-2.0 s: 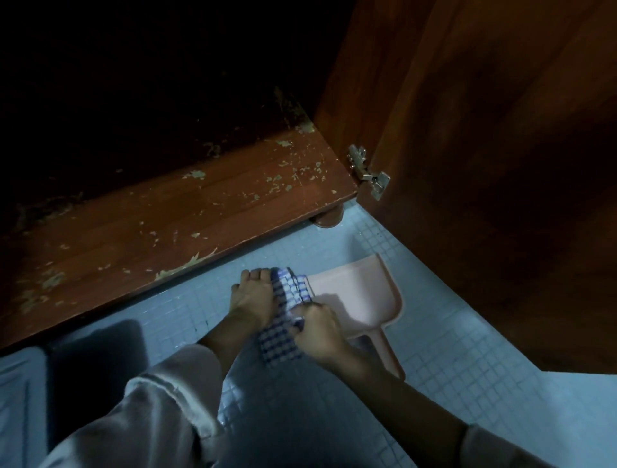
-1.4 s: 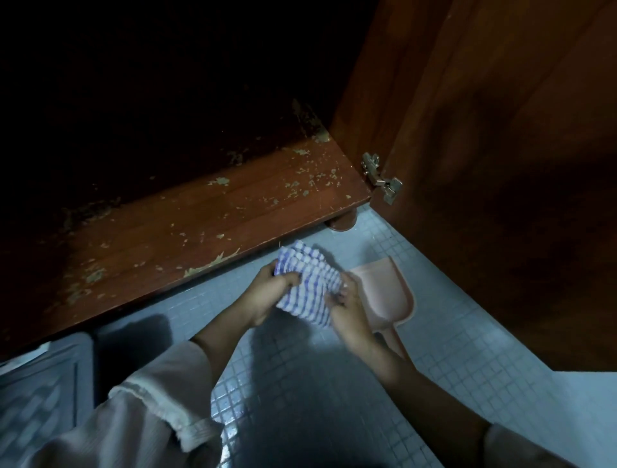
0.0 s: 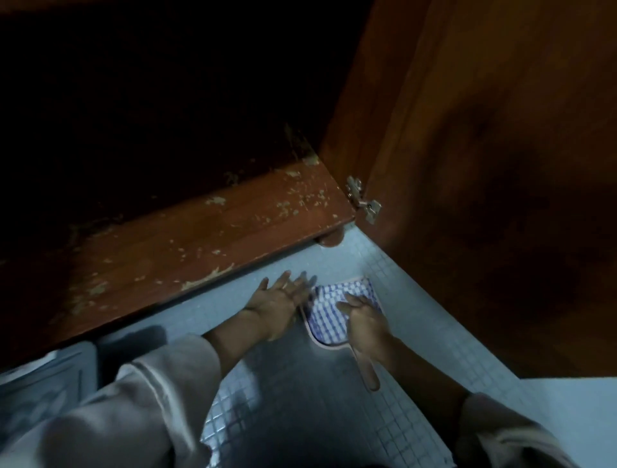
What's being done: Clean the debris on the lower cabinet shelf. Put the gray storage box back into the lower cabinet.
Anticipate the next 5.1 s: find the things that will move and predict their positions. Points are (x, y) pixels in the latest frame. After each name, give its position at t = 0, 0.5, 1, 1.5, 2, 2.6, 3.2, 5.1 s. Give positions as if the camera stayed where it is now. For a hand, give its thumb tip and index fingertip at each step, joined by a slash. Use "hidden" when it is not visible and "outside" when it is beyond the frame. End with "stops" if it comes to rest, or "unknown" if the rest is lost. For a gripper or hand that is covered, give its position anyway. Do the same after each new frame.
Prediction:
storage box with gray lid: (43, 396) (43, 396) (43, 396) (106, 467) (187, 346) (252, 232) (250, 190) (262, 166)
left hand: (291, 308)/(311, 277) (147, 357)/(148, 296) outside outside (35, 361)/outside (150, 254)/(149, 259) (232, 231)/(207, 201) outside
right hand: (347, 319)/(334, 298) (184, 337)/(179, 300) (87, 418)/(112, 361) (103, 418)/(110, 355) (195, 288)/(201, 252) (287, 175)/(304, 159) (270, 199)/(287, 164) outside

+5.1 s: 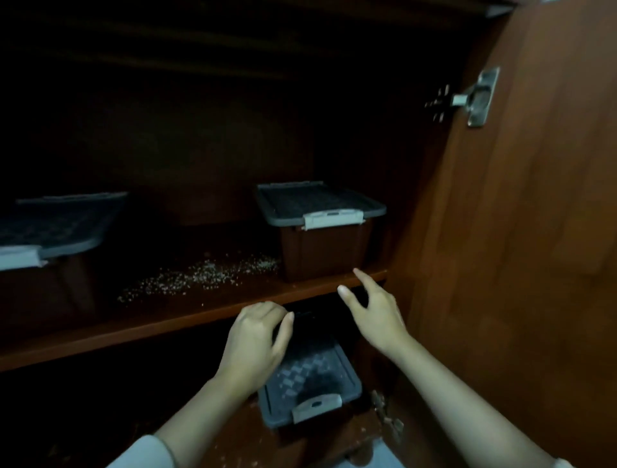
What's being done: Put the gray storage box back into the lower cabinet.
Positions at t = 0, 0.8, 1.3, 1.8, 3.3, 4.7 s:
storage box with gray lid: (320, 230) (317, 227) (288, 268) (156, 467) outside outside
left hand: (295, 313)/(291, 322) (277, 212)/(269, 216) (201, 262)/(210, 264) (24, 402)/(39, 431) outside outside
right hand: (339, 287)/(354, 265) (375, 204)/(370, 218) (351, 216)/(346, 234) (275, 371)/(287, 390) outside (50, 267)/(100, 264)

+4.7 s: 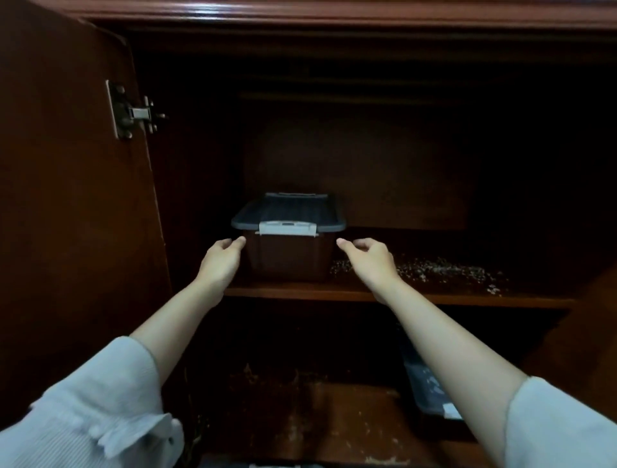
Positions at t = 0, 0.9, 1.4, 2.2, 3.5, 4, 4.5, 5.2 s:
storage box with gray lid: (289, 234) (284, 228) (282, 270) outside outside stops
left hand: (242, 234)/(232, 237) (234, 213)/(235, 216) (173, 298)/(184, 295) outside (354, 426)/(332, 411) outside outside outside
right hand: (339, 236)/(350, 240) (335, 211)/(336, 220) (343, 239)/(357, 248) outside (421, 453)/(431, 465) outside outside outside

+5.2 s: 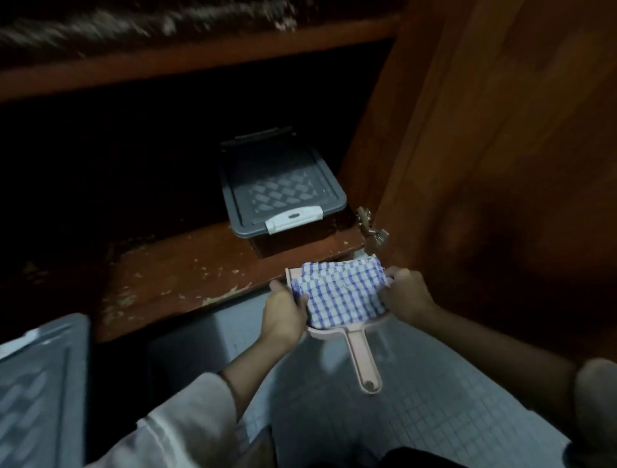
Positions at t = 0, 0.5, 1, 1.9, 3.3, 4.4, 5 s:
blue and white checkered cloth: (342, 291) (166, 238) outside outside outside outside outside
pink dustpan: (345, 311) (178, 269) outside outside outside hidden hidden
left hand: (301, 291)/(283, 288) (93, 241)/(76, 232) outside outside outside outside outside
right hand: (385, 286)/(383, 283) (254, 211)/(250, 197) (39, 363)/(53, 350) (15, 423)/(10, 427) outside outside outside

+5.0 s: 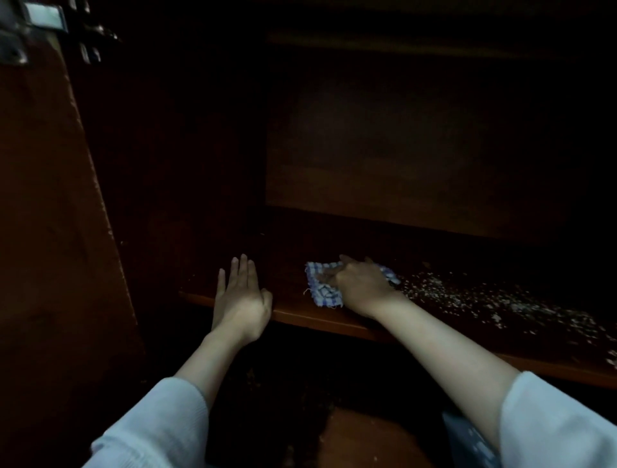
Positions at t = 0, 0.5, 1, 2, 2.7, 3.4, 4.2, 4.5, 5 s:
blue and white checkered cloth: (337, 283) (421, 299) (423, 278) (324, 261) (411, 263) (390, 266) (452, 247) (447, 270) (400, 306)
left hand: (262, 281)/(247, 254) (261, 280)/(249, 258) (303, 280)/(295, 252) (294, 276)/(275, 250) (296, 276)/(277, 253) (295, 276)/(278, 253) (350, 275)/(331, 252) (357, 288)/(337, 262) (355, 290)/(336, 263)
right hand: (340, 280)/(315, 269) (420, 289)/(394, 284) (423, 274)/(408, 248) (322, 267)/(300, 253) (416, 261)/(395, 250) (386, 271)/(367, 256) (470, 246)/(442, 221) (453, 267)/(427, 243) (410, 309)/(376, 292)

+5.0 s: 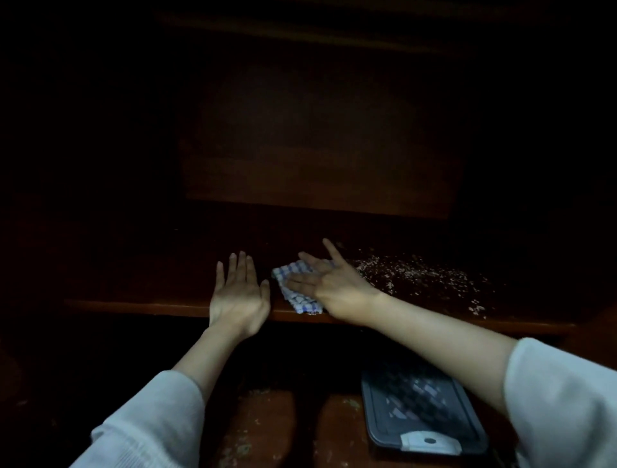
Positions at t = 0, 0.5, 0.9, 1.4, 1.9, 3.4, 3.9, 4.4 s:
blue and white checkered cloth: (303, 286) (383, 273) (380, 237) (308, 251) (357, 265) (541, 255) (443, 255) (543, 225)
left hand: (263, 275)/(246, 252) (267, 271)/(247, 251) (295, 270)/(277, 250) (286, 266)/(268, 244) (287, 268)/(271, 242) (420, 283)/(391, 251) unknown
right hand: (311, 287)/(281, 275) (393, 274)/(359, 257) (394, 236)/(370, 211) (310, 248)/(289, 229) (365, 267)/(341, 255) (549, 282)/(542, 269) (453, 278)/(452, 268) (553, 255)/(558, 235)

